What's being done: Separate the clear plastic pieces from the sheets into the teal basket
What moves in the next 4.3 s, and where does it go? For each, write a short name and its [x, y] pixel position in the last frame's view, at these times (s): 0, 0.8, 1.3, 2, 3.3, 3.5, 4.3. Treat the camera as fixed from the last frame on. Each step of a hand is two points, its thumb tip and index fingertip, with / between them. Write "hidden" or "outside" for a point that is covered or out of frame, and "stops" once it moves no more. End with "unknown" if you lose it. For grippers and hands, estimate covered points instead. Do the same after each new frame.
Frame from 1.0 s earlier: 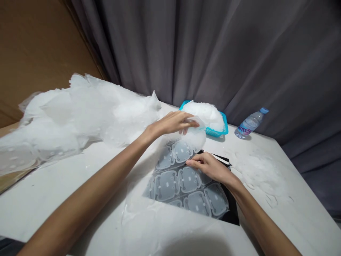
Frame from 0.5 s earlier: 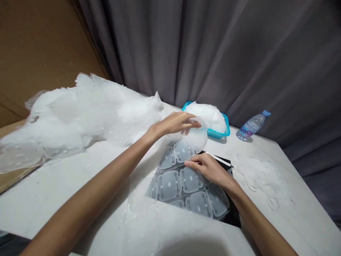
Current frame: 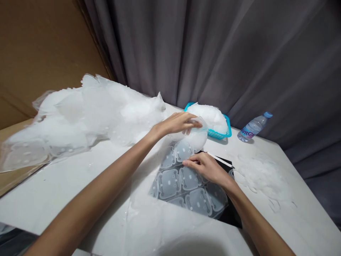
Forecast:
clear molded plastic sheet: [184, 201] [181, 200] [178, 203] [173, 206] [169, 206] stops
long clear plastic sheet section: [186, 147] [185, 146] [186, 145] [186, 143] [181, 139] [180, 137] [175, 135]
red-handled thread snips: hidden hidden hidden [170, 168] [159, 170] [153, 171] [143, 173]
left hand: [200, 126]/[198, 128] [199, 124]/[198, 126] [200, 122]/[197, 124] [200, 122]/[196, 124] [199, 116]/[193, 120] [198, 114]/[196, 114] [197, 109]/[195, 108]
right hand: [183, 161]/[195, 174] [182, 162]/[187, 172] [177, 164]/[180, 174] [168, 166]/[173, 179] [157, 167]/[162, 176] [152, 169]/[157, 179] [143, 170]/[151, 180]

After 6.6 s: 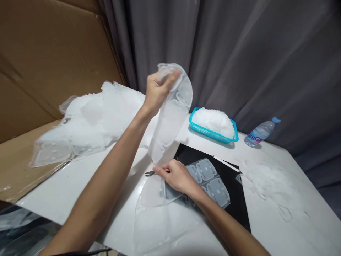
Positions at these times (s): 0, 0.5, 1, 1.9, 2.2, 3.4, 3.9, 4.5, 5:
clear molded plastic sheet: [178, 203] [178, 202] [178, 202] [185, 193] [190, 190] [203, 182] [204, 186] [207, 180] [203, 185]
long clear plastic sheet section: [173, 114] [165, 101] [156, 88] hidden hidden hidden hidden hidden hidden
red-handled thread snips: [153, 172] [160, 172] [187, 155] [223, 153] [229, 151] [234, 150] stops
flat white stick tool: [227, 164] [227, 164] [227, 164] [227, 164] [227, 164] [242, 161] [227, 174] [239, 170] [247, 173]
small clear plastic piece: hidden hidden hidden [207, 168] [209, 167] [221, 160] [220, 163] [217, 159] [217, 160]
right hand: [154, 169]/[167, 181] [159, 169]/[166, 178] [183, 153]/[188, 160] [228, 152]/[223, 153] [231, 150]/[228, 151] [233, 161]/[233, 169] [218, 186]/[225, 184] [233, 165]/[229, 170] [227, 167]/[224, 173]

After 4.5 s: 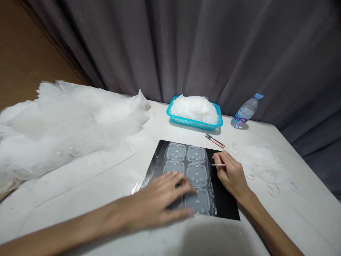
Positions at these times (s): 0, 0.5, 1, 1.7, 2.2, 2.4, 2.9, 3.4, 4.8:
clear molded plastic sheet: [189, 180] [186, 186] stops
flat white stick tool: [218, 165] [227, 168] [218, 167] [217, 171] [220, 173] [217, 174] [217, 162] [223, 164] [211, 165]
small clear plastic piece: [197, 155] [200, 154] [200, 154] [200, 154] [200, 154] [200, 154] [201, 146] [193, 156] [190, 165]
left hand: [190, 213]/[197, 192] [198, 171]/[197, 153] [197, 173]/[199, 157] [199, 173]/[199, 154] [199, 172]/[199, 155] [199, 172]/[199, 155] [199, 171]/[195, 140] [188, 142]/[192, 154] [194, 161]/[189, 154]
right hand: [215, 157]/[213, 162] [209, 161]/[207, 167] [203, 164]/[203, 165] [202, 165]/[201, 167] [206, 166]/[203, 167] [204, 166]/[201, 167] [211, 145]/[204, 144] [201, 158]/[194, 157] [195, 160]/[197, 159]

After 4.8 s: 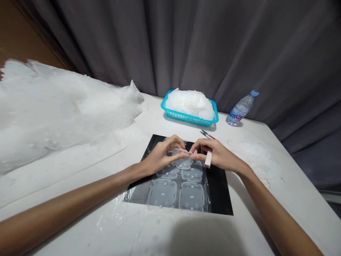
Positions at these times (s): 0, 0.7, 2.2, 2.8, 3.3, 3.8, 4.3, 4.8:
flat white stick tool: [209, 158] [217, 160] [207, 159] [211, 135] [210, 137] [200, 138] [197, 147] [208, 124]
small clear plastic piece: [184, 160] [189, 157] [188, 154] [190, 150] [190, 151] [187, 155] [186, 156] [195, 135]
left hand: [188, 157]/[184, 149] [186, 154]/[184, 154] [186, 155]/[188, 155] [186, 145]/[181, 155] [187, 145]/[186, 156] [186, 157]/[182, 157] [186, 164]/[183, 158] [182, 153]/[180, 146]
right hand: [190, 155]/[191, 154] [196, 157]/[198, 158] [189, 155]/[191, 153] [192, 141]/[194, 146] [192, 147]/[193, 149] [191, 147]/[190, 145] [189, 152]/[189, 152] [201, 127]/[202, 129]

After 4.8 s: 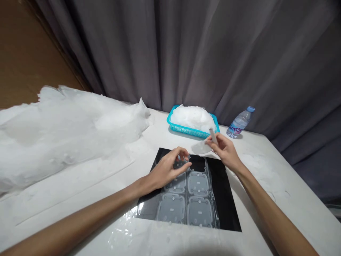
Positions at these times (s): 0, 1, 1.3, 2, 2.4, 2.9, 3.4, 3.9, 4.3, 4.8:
flat white stick tool: [214, 137] [201, 166] [203, 172] [197, 174] [199, 179] [199, 178] [194, 181] [200, 180] [227, 149] [210, 169]
small clear plastic piece: [180, 161] [180, 161] [180, 161] [180, 161] [180, 161] [180, 161] [180, 161] [175, 160] [195, 143] [172, 174]
left hand: [190, 165]/[188, 159] [179, 188]/[180, 163] [180, 189]/[180, 162] [181, 190]/[181, 162] [180, 189]/[181, 162] [180, 189]/[181, 162] [179, 174]/[170, 159] [179, 169]/[171, 177] [176, 166]/[169, 165] [178, 170]/[177, 161]
right hand: [207, 141]/[208, 142] [186, 164]/[183, 171] [183, 172]/[183, 171] [181, 172]/[180, 174] [185, 175]/[182, 177] [184, 174]/[180, 174] [181, 172]/[174, 165] [186, 164]/[180, 163] [206, 140]/[202, 144] [193, 152]/[183, 154]

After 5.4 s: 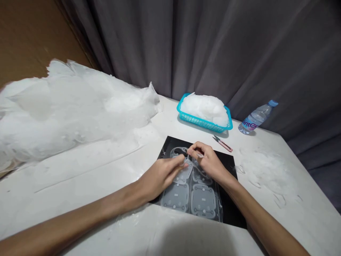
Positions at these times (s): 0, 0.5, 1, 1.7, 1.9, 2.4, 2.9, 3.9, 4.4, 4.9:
flat white stick tool: [200, 154] [217, 163] [215, 173] [212, 174] [216, 173] [206, 177] [212, 175] [209, 175] [206, 176] [212, 179]
small clear plastic piece: [184, 167] [183, 161] [190, 159] [187, 166] [188, 161] [182, 166] [184, 161] [182, 164] [184, 168] [191, 163]
left hand: [185, 167]/[179, 175] [181, 155]/[178, 157] [181, 155]/[181, 157] [183, 163]/[187, 162] [183, 162]/[184, 162] [185, 164]/[186, 162] [180, 159]/[179, 164] [183, 162]/[187, 162] [183, 162]/[185, 161] [179, 158]/[180, 157]
right hand: [188, 149]/[190, 155] [195, 152]/[193, 150] [195, 160]/[199, 163] [193, 161]/[192, 161] [195, 158]/[195, 159] [189, 164]/[188, 159] [193, 162]/[196, 162] [190, 164]/[192, 161] [192, 163]/[192, 160] [199, 160]/[199, 160]

